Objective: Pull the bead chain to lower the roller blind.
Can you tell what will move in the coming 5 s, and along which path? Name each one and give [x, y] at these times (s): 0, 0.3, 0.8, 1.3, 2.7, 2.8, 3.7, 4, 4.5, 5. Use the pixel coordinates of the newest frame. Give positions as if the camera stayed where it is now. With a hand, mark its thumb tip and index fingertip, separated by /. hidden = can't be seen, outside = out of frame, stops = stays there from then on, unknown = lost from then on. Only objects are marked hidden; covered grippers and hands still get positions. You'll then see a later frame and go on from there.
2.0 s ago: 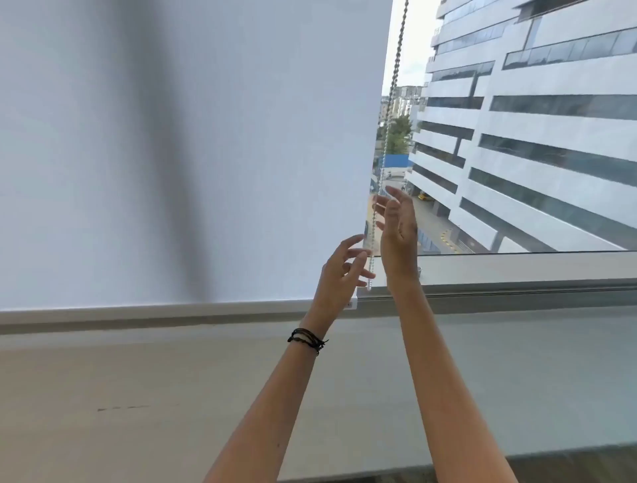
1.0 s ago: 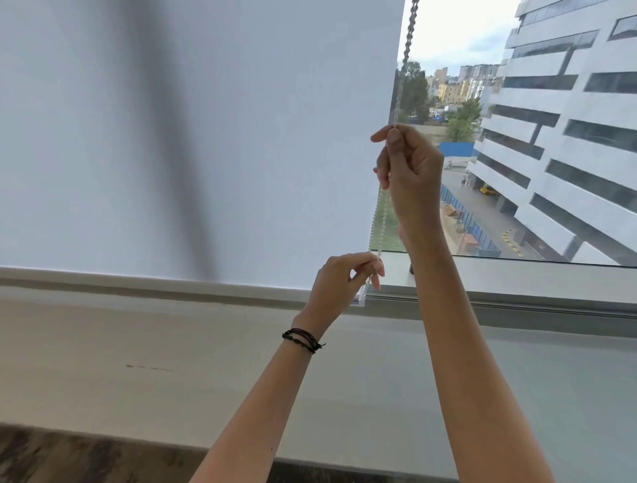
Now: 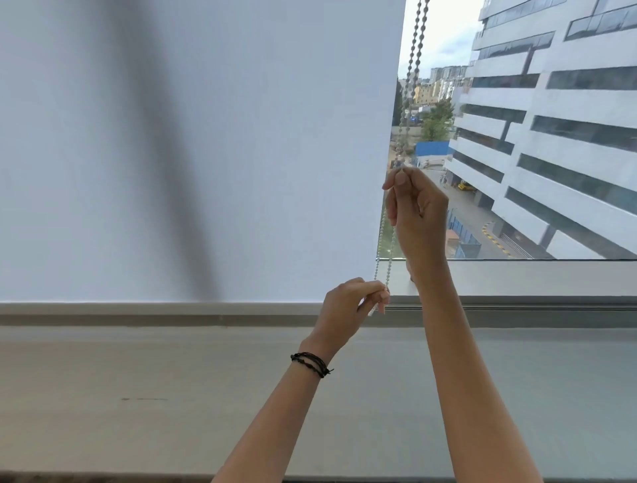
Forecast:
white bead chain loop: [400, 164] [407, 172] [414, 162] [427, 130] [418, 128] [427, 107] [439, 6] [411, 67] [411, 78] [412, 64]
white roller blind: [197, 154] [199, 145] [209, 147] [232, 151] [206, 102] [200, 91] [202, 56] [200, 47] [184, 36] [173, 30]
left hand: [379, 290]/[382, 305] [381, 317]/[376, 327] [376, 229]/[384, 212] [413, 135]/[429, 124] [388, 255]/[403, 255] [391, 258]/[407, 256] [391, 244]/[404, 252] [380, 268]/[390, 275] [377, 245]/[387, 246] [392, 37]/[405, 38]
right hand: [400, 171]/[383, 188] [398, 220]/[384, 235] [398, 248]/[386, 263] [398, 251]/[387, 269] [407, 279]/[391, 279] [440, 238]/[412, 234] [436, 5]/[414, 28] [408, 77]/[390, 93] [401, 137]/[386, 152] [397, 138]/[380, 156]

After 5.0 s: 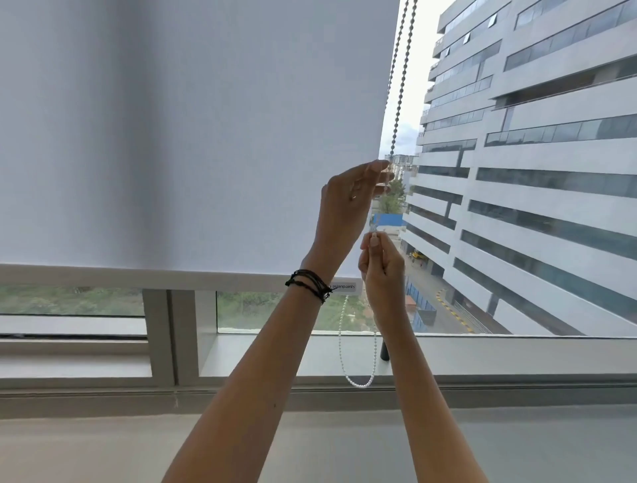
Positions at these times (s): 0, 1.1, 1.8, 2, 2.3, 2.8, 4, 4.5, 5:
white bead chain loop: [386, 184] [361, 206] [361, 216] [363, 216] [363, 208] [362, 200] [363, 223] [362, 211] [355, 194]
white roller blind: [191, 142] [203, 144] [204, 134] [201, 132] [186, 114] [186, 114] [193, 99] [183, 81] [173, 70]
left hand: [373, 167]/[381, 166] [348, 247]/[359, 253] [342, 306]/[351, 313] [344, 306]/[353, 316] [343, 307]/[352, 318] [340, 307]/[350, 320] [337, 348]/[343, 361] [330, 343]/[335, 344] [349, 200]/[358, 202]
right hand: [374, 236]/[360, 251] [346, 300]/[336, 306] [339, 349]/[333, 357] [338, 347]/[330, 359] [371, 305]/[353, 312] [361, 206]/[339, 209] [354, 270]/[343, 284] [349, 287]/[340, 302] [339, 288]/[329, 303]

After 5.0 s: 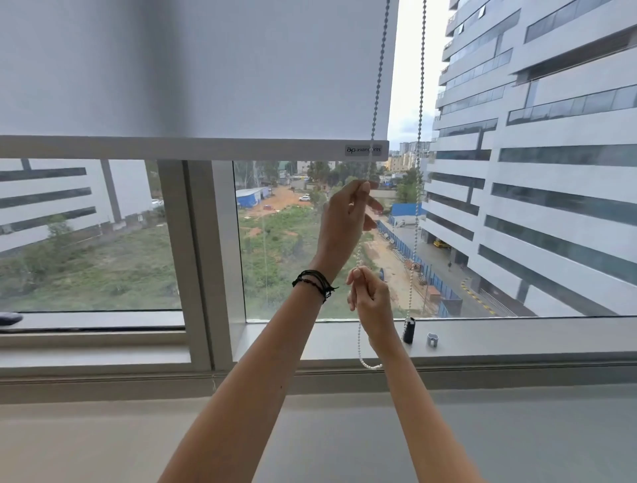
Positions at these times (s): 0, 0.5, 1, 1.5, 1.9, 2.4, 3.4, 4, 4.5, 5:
white bead chain loop: [368, 181] [372, 194] [372, 204] [373, 207] [369, 208] [365, 185] [383, 160] [393, 178] [393, 195] [383, 204]
white roller blind: [196, 80] [213, 95] [222, 93] [227, 91] [220, 88] [195, 54] [183, 37] [200, 44] [209, 35] [240, 28]
left hand: [362, 187]/[372, 188] [366, 192]/[379, 202] [366, 224]/[376, 234] [364, 254]/[373, 266] [359, 270]/[370, 281] [351, 265]/[357, 272] [363, 266]/[369, 274] [371, 283]/[376, 294] [367, 317]/[374, 327] [366, 319]/[369, 330]
right hand: [357, 272]/[349, 286] [362, 275]/[355, 289] [362, 300]/[355, 312] [362, 324]/[355, 334] [351, 336]/[345, 349] [389, 207]/[371, 202] [385, 135]/[367, 149] [392, 161]/[377, 175] [388, 206]/[376, 220] [378, 239]/[367, 250]

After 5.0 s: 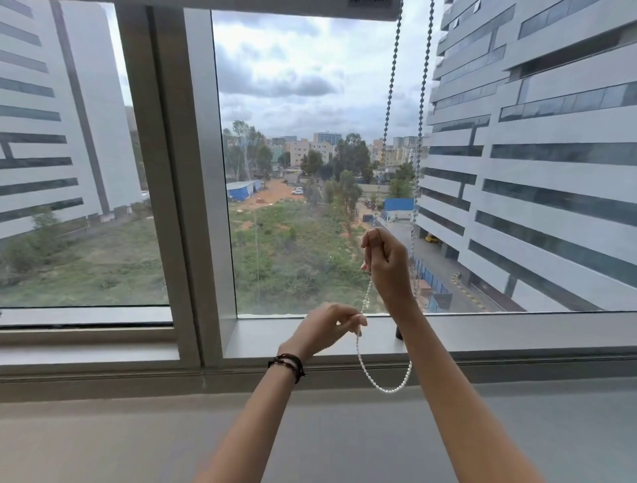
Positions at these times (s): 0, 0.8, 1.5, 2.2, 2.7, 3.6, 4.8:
white bead chain loop: [379, 199] [400, 152] [394, 154] [379, 162] [376, 184] [368, 165] [379, 123]
white roller blind: [229, 6] outside outside outside hidden hidden outside
left hand: [360, 316]/[363, 327] [410, 86]/[411, 85] [392, 94]/[409, 116] [374, 172]/[386, 189] [368, 212]/[377, 230] [353, 273]/[362, 286] [354, 261]/[359, 269]
right hand: [373, 234]/[362, 246] [392, 169]/[383, 169] [391, 162]/[374, 174] [372, 225]/[360, 235] [370, 263]/[360, 273] [387, 273]/[370, 271] [382, 132]/[368, 141]

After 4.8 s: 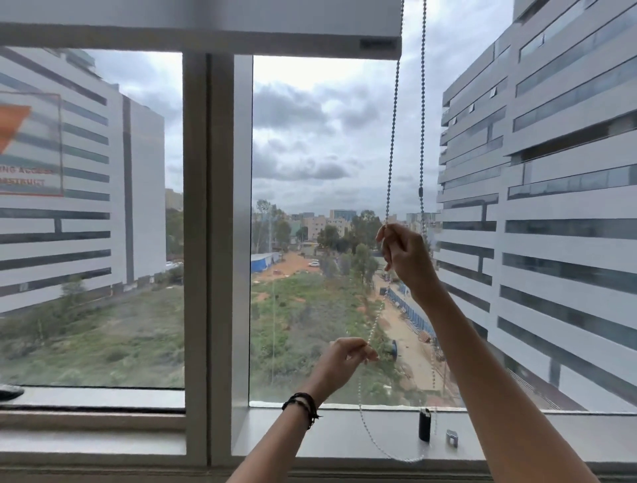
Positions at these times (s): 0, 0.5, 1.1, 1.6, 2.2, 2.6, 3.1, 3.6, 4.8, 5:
white bead chain loop: [386, 224] [384, 214] [389, 206] [380, 221] [381, 228] [377, 229] [374, 248] [377, 253] [413, 219] [394, 194]
white roller blind: [201, 27] [203, 2] [203, 2] [214, 18] [224, 23] [213, 11] hidden hidden hidden outside
left hand: [368, 348]/[374, 357] [368, 186]/[376, 183] [382, 174]/[396, 177] [377, 186]/[390, 194] [378, 220]/[387, 229] [371, 238]/[382, 248] [365, 270]/[376, 280] [368, 307]/[377, 319] [384, 311]/[387, 314] [369, 265]/[377, 267]
right hand: [389, 233]/[377, 240] [385, 232]/[375, 241] [381, 229]/[371, 243] [378, 244]/[369, 259] [377, 275]/[369, 293] [371, 292]/[365, 309] [367, 324]/[361, 337] [369, 360]/[363, 373] [395, 265]/[381, 259] [395, 245]/[387, 236]

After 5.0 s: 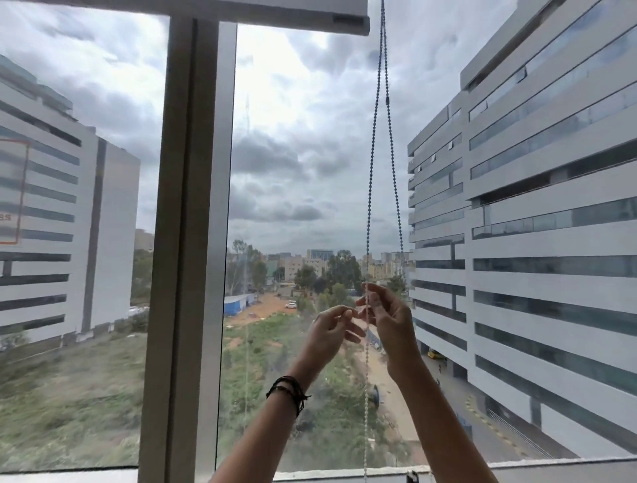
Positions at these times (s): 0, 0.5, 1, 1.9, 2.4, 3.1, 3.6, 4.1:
white bead chain loop: [368, 244] [368, 219] [351, 235] [352, 259] [347, 278] [348, 295] [346, 309] [350, 312]
left hand: [346, 314]/[354, 316] [349, 223]/[364, 219] [351, 231]/[364, 236] [350, 270]/[362, 270] [343, 311]/[352, 314] [341, 377]/[349, 388] [339, 399]/[347, 411] [344, 405]/[350, 420]
right hand: [371, 294]/[363, 284] [370, 280]/[335, 289] [354, 304]/[336, 307] [348, 336]/[340, 349] [340, 379]/[334, 395] [339, 445]/[332, 462] [340, 473]/outside outside

